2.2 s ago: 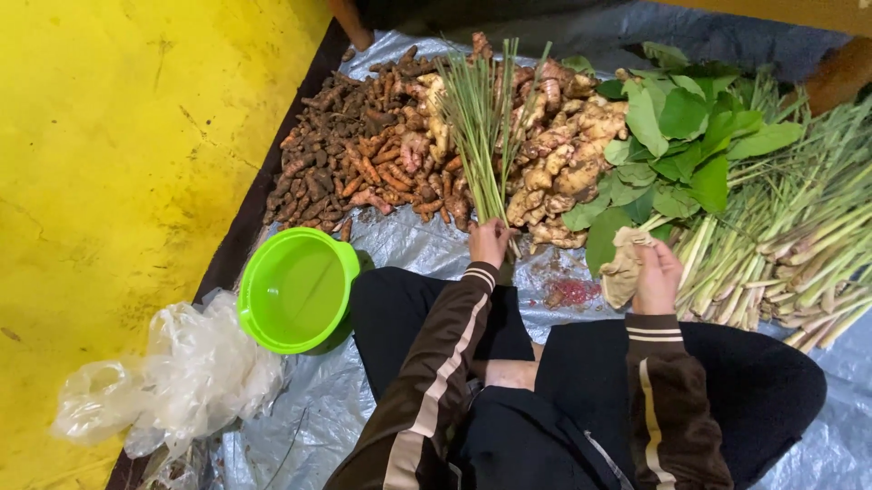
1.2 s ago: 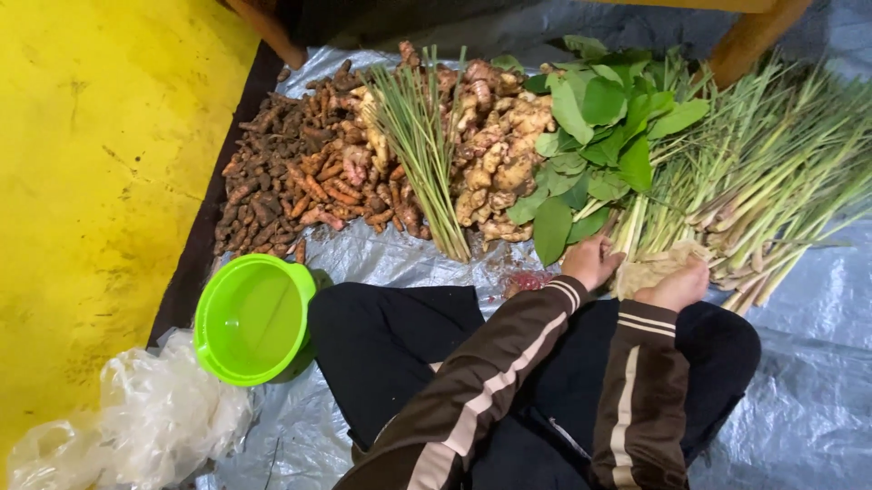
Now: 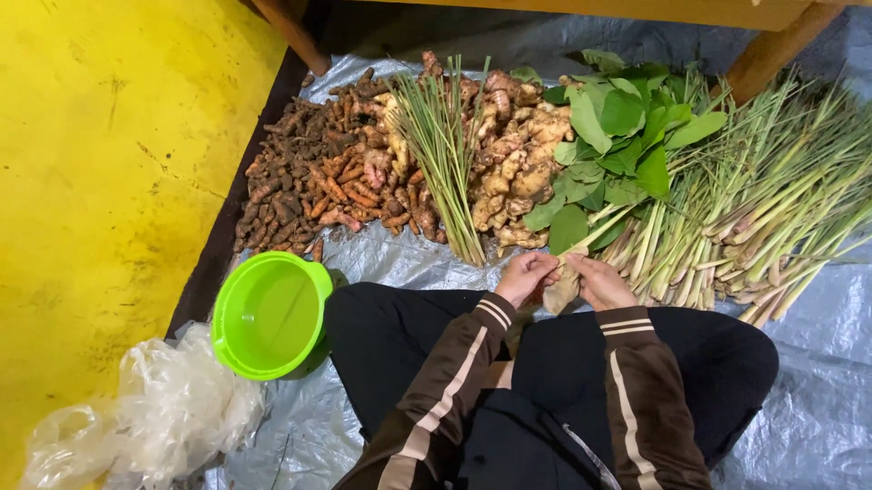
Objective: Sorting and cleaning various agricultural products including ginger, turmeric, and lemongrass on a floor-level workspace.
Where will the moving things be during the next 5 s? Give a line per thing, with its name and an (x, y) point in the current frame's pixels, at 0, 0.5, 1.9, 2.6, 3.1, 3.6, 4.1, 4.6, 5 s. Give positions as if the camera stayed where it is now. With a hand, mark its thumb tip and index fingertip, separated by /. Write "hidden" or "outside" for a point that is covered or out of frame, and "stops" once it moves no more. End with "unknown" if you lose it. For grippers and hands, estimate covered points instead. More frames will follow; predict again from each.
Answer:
beige cloth rag: (563, 286) (553, 280) (548, 268) (583, 253) (508, 293) (529, 274) (527, 272) (513, 283) (541, 262)
lemongrass stalk: (624, 214) (603, 239) (591, 229) (592, 242) (545, 193) (567, 191) (548, 179) (580, 199) (597, 215)
left hand: (554, 261)/(556, 259) (508, 286)/(510, 282) (497, 283)/(507, 283) (497, 287)/(496, 272) (502, 285)/(494, 273) (505, 286)/(499, 274) (496, 281)/(492, 270) (504, 292)/(502, 278) (508, 294)/(506, 281)
right hand: (565, 253)/(565, 253) (585, 243)/(581, 243) (548, 252)/(551, 246) (599, 237)/(601, 233) (518, 272)/(513, 275) (551, 250)/(555, 242) (550, 253)/(537, 256) (511, 287)/(512, 279) (547, 253)/(548, 246)

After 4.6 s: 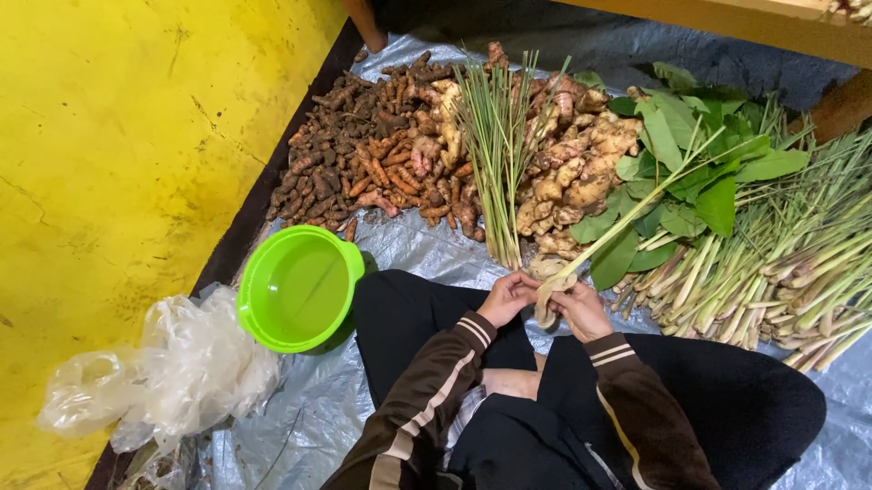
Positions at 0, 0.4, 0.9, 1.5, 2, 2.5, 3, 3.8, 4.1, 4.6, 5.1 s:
beige cloth rag: (550, 289) (584, 271) (601, 262) (545, 280) (530, 301) (552, 286) (693, 266) (736, 287) (713, 301) (662, 289) (607, 297)
lemongrass stalk: (635, 212) (652, 231) (652, 240) (622, 187) (523, 182) (499, 172) (513, 174) hidden hidden hidden hidden
left hand: (539, 296)/(538, 282) (544, 299)/(543, 285) (536, 294)/(538, 285) (532, 286)/(531, 272) (530, 276)/(526, 263) (516, 254)/(506, 244) (524, 252)/(513, 246) (670, 283)/(675, 281) (694, 289)/(691, 292) (633, 292)/(646, 286) (584, 307)/(591, 298)
right hand: (549, 293)/(550, 284) (592, 263)/(594, 256) (605, 259)/(612, 247) (543, 292)/(547, 283) (536, 302)/(538, 301) (560, 281)/(560, 272) (709, 264)/(714, 248) (739, 281)/(745, 271) (736, 294)/(740, 287) (693, 274)/(689, 282) (602, 286)/(605, 282)

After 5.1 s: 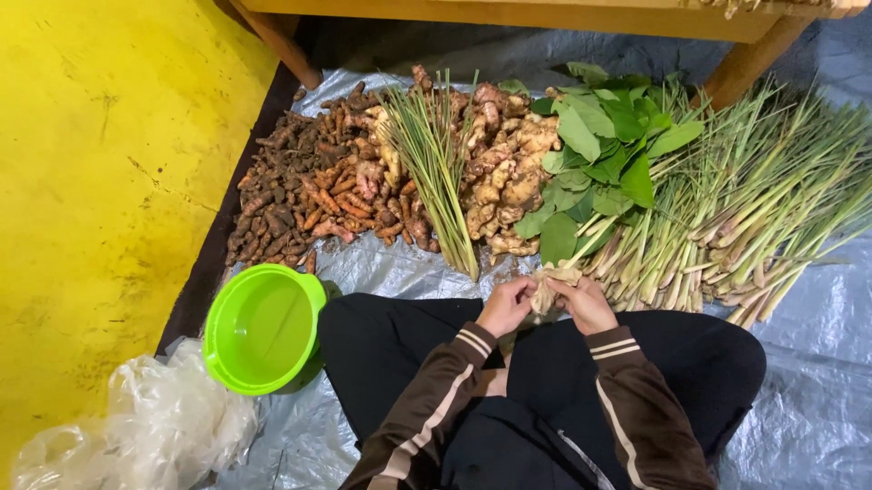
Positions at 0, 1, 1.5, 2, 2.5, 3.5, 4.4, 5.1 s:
beige cloth rag: (550, 287) (601, 247) (513, 279) (507, 291) (496, 292) (495, 297) (549, 270) (544, 279)
lemongrass stalk: (610, 222) (577, 253) (589, 204) (531, 179) (443, 205) (427, 221) (435, 196) hidden
left hand: (533, 301)/(538, 291) (489, 295)/(494, 289) (492, 294)/(491, 289) (482, 279)/(483, 276) (485, 270)/(481, 263) (470, 267)/(477, 261) (468, 254)/(452, 245) (470, 257)/(458, 246)
right hand: (543, 278)/(547, 274) (603, 243)/(614, 230) (508, 281)/(512, 268) (497, 293)/(503, 282) (496, 297)/(494, 291) (491, 288)/(499, 308) (571, 248)/(556, 267) (555, 251)/(559, 260)

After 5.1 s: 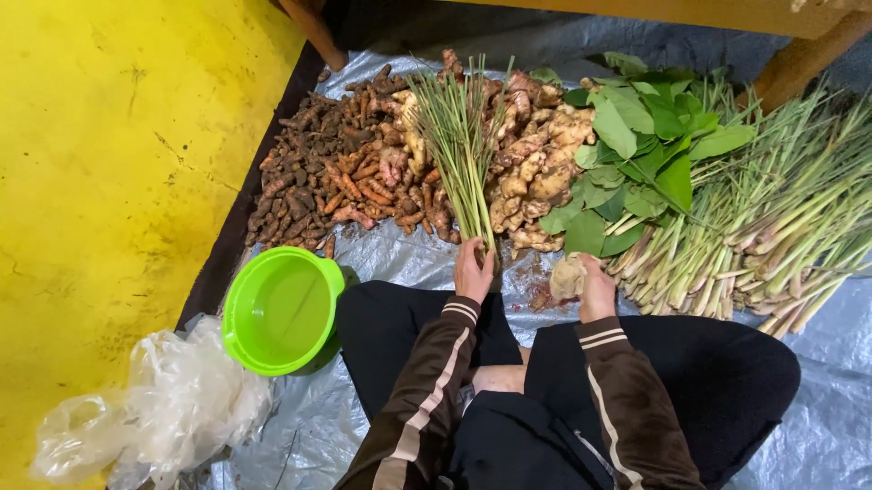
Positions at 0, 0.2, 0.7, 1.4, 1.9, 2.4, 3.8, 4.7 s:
beige cloth rag: (568, 278) (581, 267) (587, 287) (604, 284) (598, 281) (544, 300) (549, 266) (531, 288)
lemongrass stalk: hidden hidden hidden (676, 197) (676, 213) (620, 232) (555, 160) (605, 212)
left hand: (494, 251)/(483, 239) (504, 257)/(496, 246) (561, 256)/(565, 253) (625, 232)/(623, 227) (598, 270)/(593, 260) (524, 300)/(530, 286) (500, 276)/(505, 266) (512, 293)/(523, 288)
right hand: (583, 249)/(585, 259) (580, 260)/(592, 259) (598, 252)/(604, 268) (622, 264)/(624, 261) (617, 250)/(617, 252) (539, 280)/(542, 282) (565, 268)/(561, 260) (527, 276)/(535, 275)

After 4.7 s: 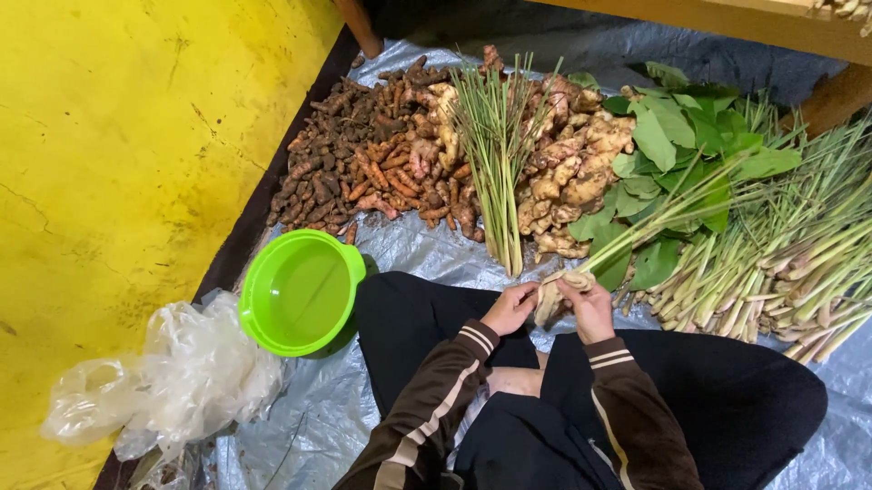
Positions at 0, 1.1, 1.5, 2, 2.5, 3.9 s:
beige cloth rag: (559, 293) (545, 293) (539, 299) (537, 296) (544, 293) (593, 280)
lemongrass stalk: (643, 223) (627, 204) (574, 185) (495, 195) (478, 202) (528, 181)
left hand: (538, 296)/(549, 292) (532, 297)/(527, 285) (532, 278)/(531, 265) (521, 270)/(522, 264) (526, 276)/(521, 260) (533, 247)/(515, 243)
right hand: (556, 280)/(563, 280) (539, 297)/(543, 285) (537, 306)/(538, 291) (536, 305)/(535, 299) (540, 293)/(536, 294) (601, 262)/(594, 273)

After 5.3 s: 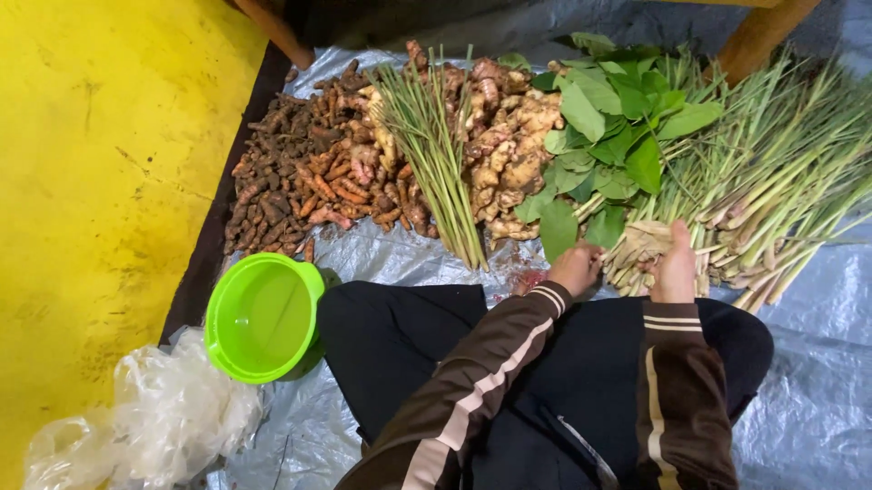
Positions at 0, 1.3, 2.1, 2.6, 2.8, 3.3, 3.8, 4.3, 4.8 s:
beige cloth rag: (646, 245) (579, 267) (531, 278) (517, 250) (511, 257) (526, 263) (515, 270) (539, 263) (570, 239)
lemongrass stalk: hidden (603, 219) (503, 217) (563, 138) (487, 153) (515, 131) (558, 150) (623, 173) (599, 219)
left hand: (598, 264)/(601, 255) (511, 274)/(517, 264) (399, 265)/(407, 253) (500, 269)/(500, 257) (500, 271)/(497, 258) (503, 274)/(499, 259) (504, 283)/(508, 272) (514, 285)/(517, 277) (496, 286)/(499, 279)
right hand: (682, 212)/(663, 226) (590, 274)/(578, 255) (545, 293)/(538, 256) (531, 253)/(526, 241) (531, 255)/(520, 248) (546, 251)/(551, 240) (510, 276)/(515, 255) (548, 248)/(550, 247) (579, 232)/(590, 213)

